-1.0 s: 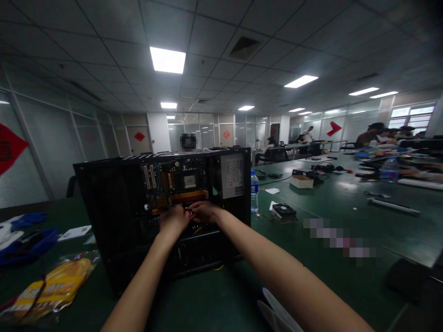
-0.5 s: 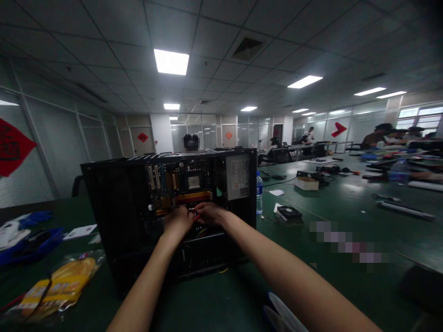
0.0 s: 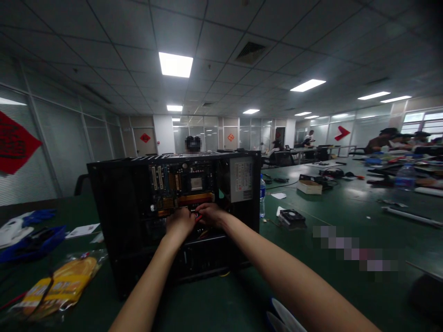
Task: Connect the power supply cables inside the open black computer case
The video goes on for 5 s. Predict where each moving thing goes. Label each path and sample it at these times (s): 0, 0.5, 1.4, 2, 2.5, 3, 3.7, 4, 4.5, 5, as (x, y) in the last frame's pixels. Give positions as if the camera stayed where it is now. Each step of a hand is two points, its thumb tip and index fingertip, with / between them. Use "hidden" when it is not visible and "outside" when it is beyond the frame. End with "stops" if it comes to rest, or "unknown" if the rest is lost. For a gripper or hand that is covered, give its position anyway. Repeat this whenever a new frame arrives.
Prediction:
multicolored power supply cable bundle: (199, 219) (199, 219) hidden hidden hidden (197, 224) (194, 225) (192, 239) (194, 254) (192, 252)
left hand: (194, 214)/(190, 220) (192, 212)/(189, 218) (186, 215)/(187, 223) (192, 213)/(189, 221) (204, 209)/(204, 222) (188, 192)/(199, 212) (175, 188)/(188, 204) (175, 186)/(186, 202) (183, 187)/(194, 207) (177, 186)/(192, 203)
right hand: (200, 213)/(196, 210) (199, 212)/(195, 211) (194, 212)/(194, 221) (198, 219)/(198, 224) (203, 229)/(200, 229) (202, 193)/(204, 208) (208, 189)/(207, 206) (198, 201)/(201, 218) (183, 233)/(193, 239) (186, 228)/(188, 218)

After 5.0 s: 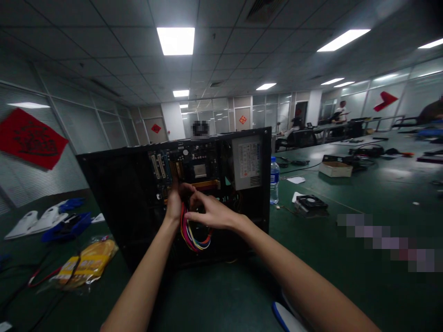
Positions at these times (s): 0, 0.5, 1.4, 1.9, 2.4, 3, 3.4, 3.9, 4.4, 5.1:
multicolored power supply cable bundle: (193, 242) (199, 248) (195, 199) (196, 203) (199, 200) (204, 211) (204, 211) (203, 209) (205, 204) (206, 207)
left hand: (175, 174)/(192, 192) (189, 179)/(201, 196) (184, 187)/(183, 196) (198, 194)/(202, 195) (197, 193)/(198, 197) (199, 206)/(197, 215) (199, 205)/(196, 215) (198, 202)/(195, 206) (205, 209)/(200, 216) (200, 212)/(196, 213)
right hand: (186, 218)/(189, 207) (187, 224)/(190, 213) (208, 185)/(209, 168) (210, 185)/(210, 171) (210, 184)/(209, 171) (208, 197)/(206, 189) stops

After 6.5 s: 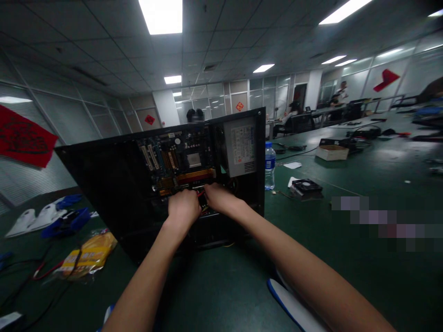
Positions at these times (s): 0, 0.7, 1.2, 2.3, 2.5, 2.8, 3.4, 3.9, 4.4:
multicolored power supply cable bundle: (203, 197) (202, 198) (202, 196) (203, 197) (204, 199) (206, 200) (188, 181) (190, 175) (193, 166)
left hand: (193, 200)/(192, 203) (195, 200)/(191, 203) (198, 197)/(192, 201) (202, 197)/(197, 202) (202, 197)/(198, 203) (204, 196)/(200, 203) (192, 192)/(192, 183) (204, 195)/(204, 191) (191, 175)/(184, 159)
right hand: (208, 198)/(206, 196) (207, 198)/(206, 197) (208, 195)/(208, 196) (203, 195)/(205, 199) (206, 199)/(209, 201) (207, 202)/(208, 203) (196, 178)/(191, 173) (195, 167)/(190, 186) (204, 140)/(197, 151)

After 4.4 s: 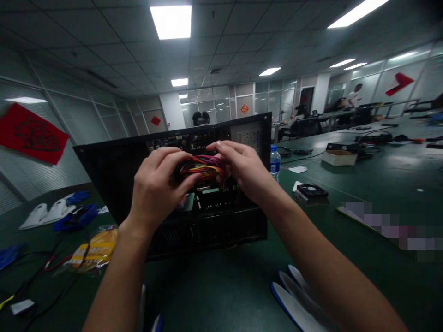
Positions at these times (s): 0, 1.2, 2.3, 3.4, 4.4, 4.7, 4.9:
multicolored power supply cable bundle: (201, 167) (204, 162) (201, 171) (192, 172) (202, 188) (204, 195) (205, 201)
left hand: (199, 175)/(192, 160) (182, 164)/(186, 144) (192, 160)/(204, 170) (180, 153)/(189, 156) (202, 173)/(207, 167) (201, 183)/(205, 193) (200, 192)/(202, 202)
right hand: (213, 143)/(205, 153) (211, 155)/(202, 141) (202, 168)/(192, 150) (198, 166)/(189, 155) (201, 174)/(198, 173) (205, 181)/(201, 180) (208, 189)/(204, 190)

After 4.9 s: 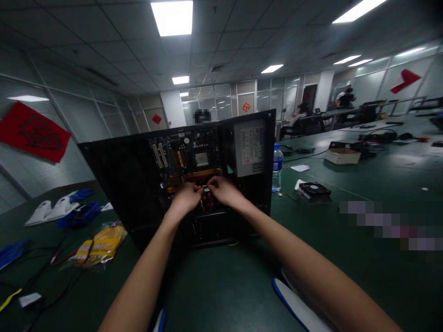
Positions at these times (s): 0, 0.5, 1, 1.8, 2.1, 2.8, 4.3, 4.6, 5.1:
right hand: (210, 186)/(206, 188) (209, 193)/(207, 197) (209, 193)/(206, 197) (203, 196)/(198, 195) (202, 196)/(198, 195) (203, 194)/(200, 194) outside/(133, 308) outside/(243, 319) (277, 285)/(267, 251)

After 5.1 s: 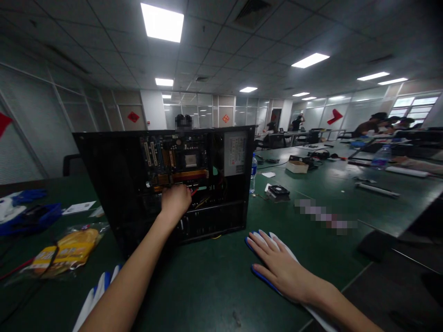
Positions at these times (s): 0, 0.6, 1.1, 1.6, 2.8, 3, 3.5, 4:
right hand: (253, 266)/(246, 240) (258, 269)/(248, 239) (246, 257)/(247, 233) unknown

